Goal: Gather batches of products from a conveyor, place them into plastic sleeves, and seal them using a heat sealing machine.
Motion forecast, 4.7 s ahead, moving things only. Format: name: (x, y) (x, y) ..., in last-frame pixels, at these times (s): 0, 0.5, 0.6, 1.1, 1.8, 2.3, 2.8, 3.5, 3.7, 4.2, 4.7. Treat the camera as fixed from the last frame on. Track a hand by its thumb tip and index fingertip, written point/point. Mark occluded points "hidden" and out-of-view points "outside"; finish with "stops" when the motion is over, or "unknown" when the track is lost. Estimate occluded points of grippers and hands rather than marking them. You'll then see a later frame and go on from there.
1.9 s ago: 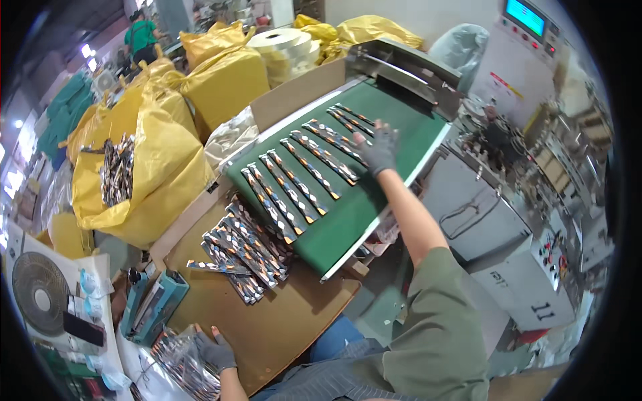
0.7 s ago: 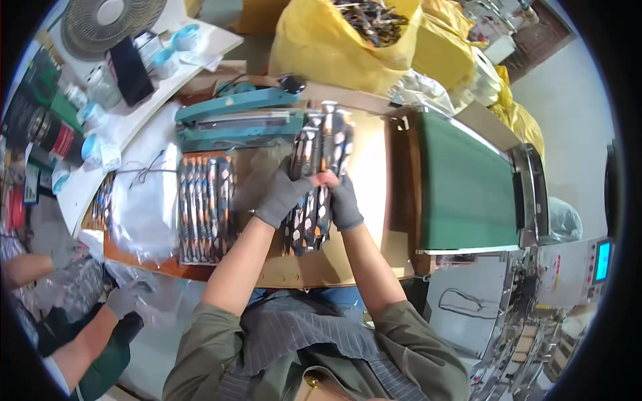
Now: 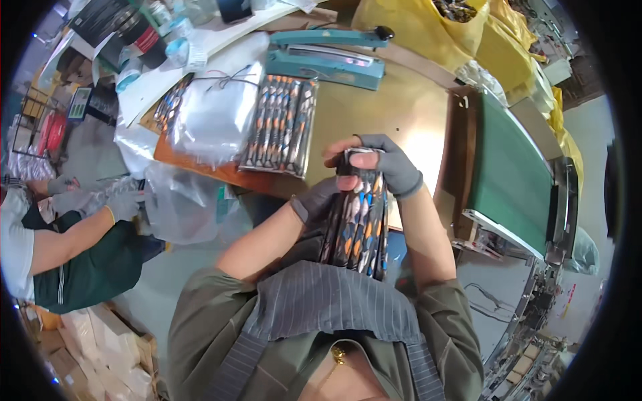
bundle of patterned wrapped sticks: (358, 211) (347, 218) (345, 214) (384, 122) (387, 136) (328, 139) (304, 121) (289, 140) (311, 182) (311, 185) (266, 238)
clear plastic sleeve: (346, 117) (351, 130) (346, 191) (388, 138) (401, 150) (336, 124) (309, 101) (288, 131) (301, 176) (288, 187) (245, 250)
sealed pack of patterned sticks: (281, 125) (281, 125) (281, 125) (281, 125) (281, 125) (281, 125) (281, 125) (282, 153) (298, 195) (286, 205) (244, 256)
large clear bag with green print: (189, 204) (189, 204) (189, 204) (189, 204) (189, 204) (189, 204) (189, 204) (189, 204) (189, 204) (175, 202) (145, 249)
left hand: (355, 177)/(375, 185) (325, 184)/(313, 188) (329, 251)/(304, 248) (353, 100)/(345, 100) (417, 109)/(413, 116) (340, 111)/(333, 106) (312, 86)/(307, 87) (275, 118)/(276, 124) (294, 175)/(295, 169) (160, 217)/(154, 221) (165, 250)/(165, 245)
right hand: (358, 162)/(334, 152) (370, 176)/(336, 172) (362, 235)/(335, 225) (445, 125)/(443, 121) (425, 139)/(446, 130) (389, 29)/(400, 37) (368, 45)/(373, 50) (297, 146)/(299, 136) (327, 195)/(304, 182) (318, 204)/(297, 193) (219, 250)/(206, 226)

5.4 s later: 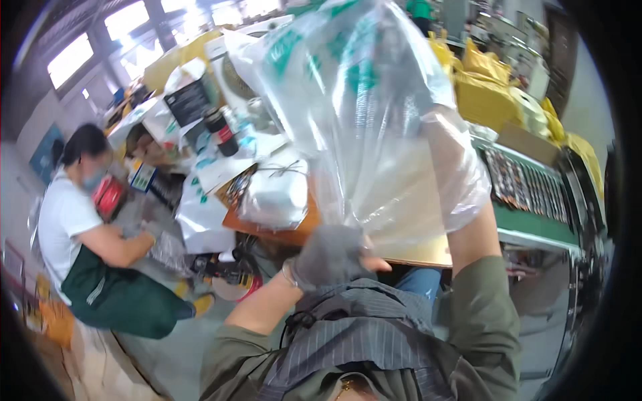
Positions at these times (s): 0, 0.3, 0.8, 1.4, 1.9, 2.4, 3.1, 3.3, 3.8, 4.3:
bundle of patterned wrapped sticks: (375, 153) (405, 87) (318, 196) hidden hidden hidden hidden hidden hidden hidden
clear plastic sleeve: (375, 153) (405, 87) (318, 196) hidden hidden hidden hidden hidden hidden hidden
sealed pack of patterned sticks: (353, 163) (422, 93) (295, 214) hidden hidden hidden hidden hidden hidden hidden
large clear bag with green print: (361, 120) (450, 189) (384, 241) (248, 311) (248, 282) (226, 282) (221, 280) (225, 267) (209, 256) (209, 256)
clear plastic sleeve: hidden hidden hidden hidden hidden hidden hidden hidden (281, 196) (341, 208)
left hand: (379, 263)/(364, 256) (422, 327)/(415, 322) (465, 390)/(480, 378) (182, 324)/(183, 320) (200, 295)/(205, 309) (171, 273)/(180, 287) (169, 291)/(173, 302) (183, 245)/(179, 245) (284, 199)/(282, 199) (348, 206)/(347, 211)
right hand: (345, 217)/(339, 186) (390, 217)/(388, 184) (365, 247)/(352, 219) (295, 293)/(273, 271) (274, 286)/(259, 265) (238, 272)/(233, 268) (252, 254)/(239, 246) (298, 236)/(294, 216) (376, 247)/(383, 230) (360, 214)/(366, 216)

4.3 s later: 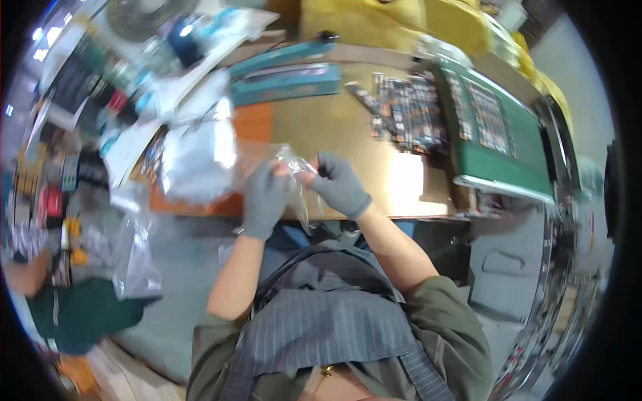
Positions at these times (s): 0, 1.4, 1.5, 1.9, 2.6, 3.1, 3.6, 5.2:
bundle of patterned wrapped sticks: (411, 112) (364, 133) (363, 124) (351, 143) (330, 228) (333, 219) (355, 90) (292, 128)
clear plastic sleeve: (281, 172) (320, 121) (325, 108) (311, 109) (307, 125) (334, 204) (356, 93) (292, 122)
left hand: (289, 171)/(289, 175) (370, 108)/(358, 118) (371, 114)/(358, 111) (357, 177)/(347, 123) (326, 150)/(325, 125) (320, 201)/(313, 195) (317, 79)/(309, 92) (284, 106)/(281, 105)
right hand: (308, 178)/(315, 175) (372, 110)/(361, 115) (373, 111)/(364, 106) (342, 163)/(362, 103) (321, 152)/(302, 149) (355, 195)/(361, 194) (401, 94)/(399, 91) (327, 57)/(332, 56)

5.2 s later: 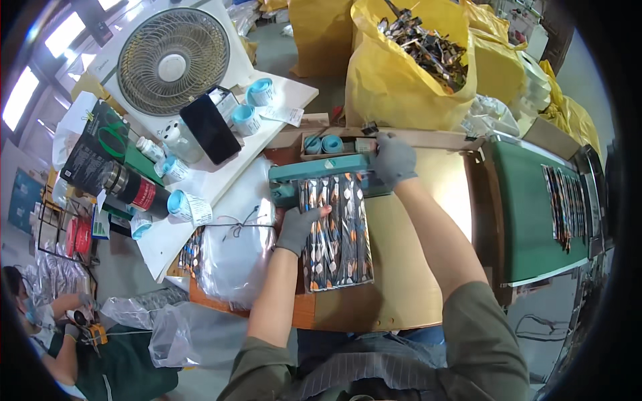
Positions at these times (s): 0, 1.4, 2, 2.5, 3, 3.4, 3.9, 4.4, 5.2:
bundle of patterned wrapped sticks: (336, 233) (325, 258) stops
clear plastic sleeve: (336, 227) (325, 254) stops
bundle of patterned wrapped sticks: (565, 206) (565, 206) (565, 206) (565, 206) (565, 206) (565, 206) (565, 206) (565, 206) (455, 207)
clear plastic sleeve: hidden (241, 256) (317, 289) (313, 264) (339, 211) (335, 213) (330, 217) (334, 226) (348, 233)
left hand: (327, 210)/(323, 204) (250, 268)/(246, 264) (314, 287)/(310, 276) (348, 248)/(346, 226) (368, 216)/(356, 200) (369, 216)/(348, 199) (374, 219)/(355, 200) (377, 231)/(360, 212) (393, 221)/(371, 211)
right hand: (372, 147)/(378, 144) (398, 302)/(403, 288) (338, 296)/(349, 286) (396, 295)/(409, 275) (395, 294)/(406, 281) (389, 296)/(403, 280) (400, 304)/(411, 288) (419, 300)/(435, 278) (517, 202)/(526, 181)

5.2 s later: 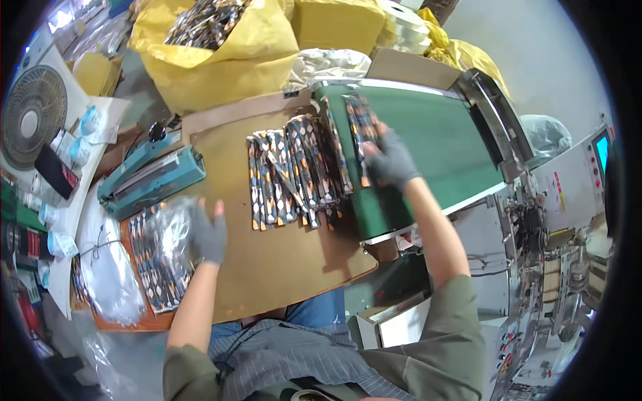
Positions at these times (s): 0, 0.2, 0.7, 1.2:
bundle of patterned wrapped sticks: (301, 170) (277, 183) (205, 227) (147, 353)
clear plastic sleeve: (181, 229) (220, 207) (185, 218) (159, 263)
left hand: (219, 205)/(201, 201) (262, 169)/(240, 168) (228, 200)/(220, 188) (222, 311)/(201, 260)
right hand: (367, 146)/(378, 121) (283, 155)/(315, 135) (233, 197)/(230, 197) (183, 314)/(187, 244)

